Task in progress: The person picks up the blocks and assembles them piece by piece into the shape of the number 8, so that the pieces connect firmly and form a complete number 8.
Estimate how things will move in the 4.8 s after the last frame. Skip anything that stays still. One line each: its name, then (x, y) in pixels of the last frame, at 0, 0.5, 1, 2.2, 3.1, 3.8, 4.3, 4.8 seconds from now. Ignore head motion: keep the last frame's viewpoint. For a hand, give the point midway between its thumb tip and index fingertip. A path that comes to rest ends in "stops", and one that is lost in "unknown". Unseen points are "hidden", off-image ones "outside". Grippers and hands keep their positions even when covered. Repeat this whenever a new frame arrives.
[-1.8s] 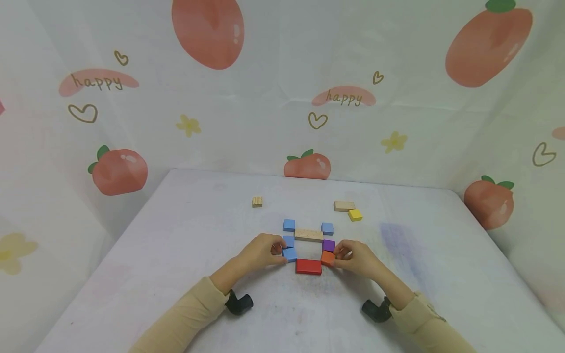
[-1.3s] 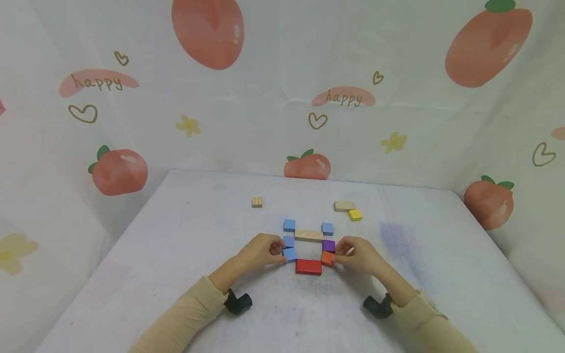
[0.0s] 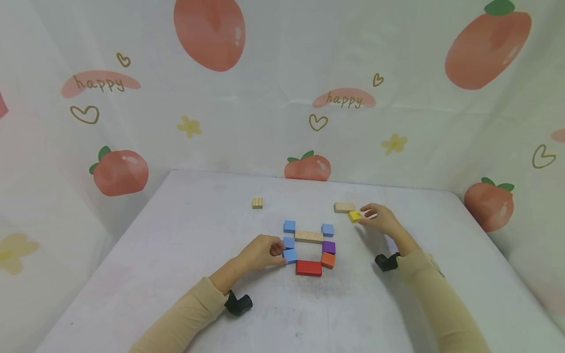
yellow square block: (355, 217) (356, 216) (355, 215) (349, 216) (334, 214) (329, 216) stops
right hand: (359, 217) (358, 216) (358, 218) (353, 218) (336, 217) (332, 217) stops

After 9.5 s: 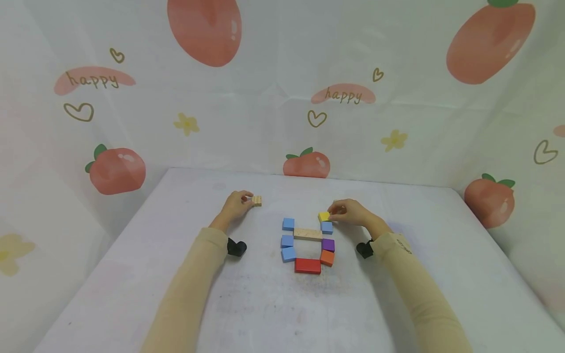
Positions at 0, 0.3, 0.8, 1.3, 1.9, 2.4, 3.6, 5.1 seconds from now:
small striped wooden square block: (257, 201) (256, 201) (258, 200) (264, 199) (274, 200) (280, 204) (290, 211) (291, 213)
left hand: (249, 200) (249, 199) (250, 198) (256, 197) (267, 199) (274, 203) (284, 209) (286, 212)

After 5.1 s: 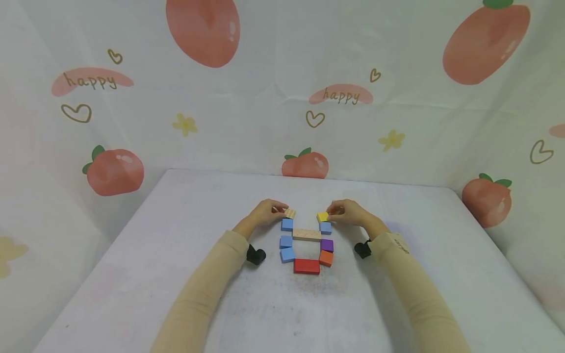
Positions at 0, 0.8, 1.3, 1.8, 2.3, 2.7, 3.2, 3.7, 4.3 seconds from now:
right hand: (325, 219) (325, 219) (325, 218) (325, 218) (325, 218) (325, 217) (330, 211) (344, 205) (346, 205)

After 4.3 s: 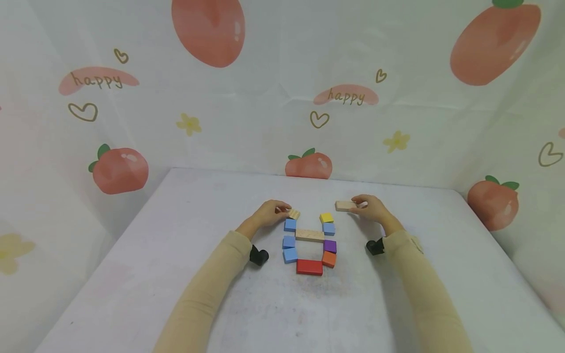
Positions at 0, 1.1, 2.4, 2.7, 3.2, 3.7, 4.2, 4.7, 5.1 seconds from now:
plain wooden rectangular block: (346, 206) (346, 205) (340, 203) (336, 202) (332, 202) (326, 203) (321, 204) (317, 204) (313, 206)
right hand: (350, 206) (349, 207) (343, 205) (340, 204) (335, 204) (329, 205) (324, 205) (320, 206) (316, 207)

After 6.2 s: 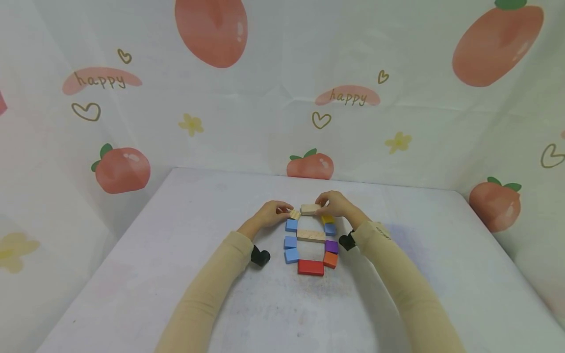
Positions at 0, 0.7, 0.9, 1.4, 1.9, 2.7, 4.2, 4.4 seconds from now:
right hand: (314, 210) (313, 210) (313, 211) (313, 212) (313, 212) (313, 212) (322, 210) (326, 212)

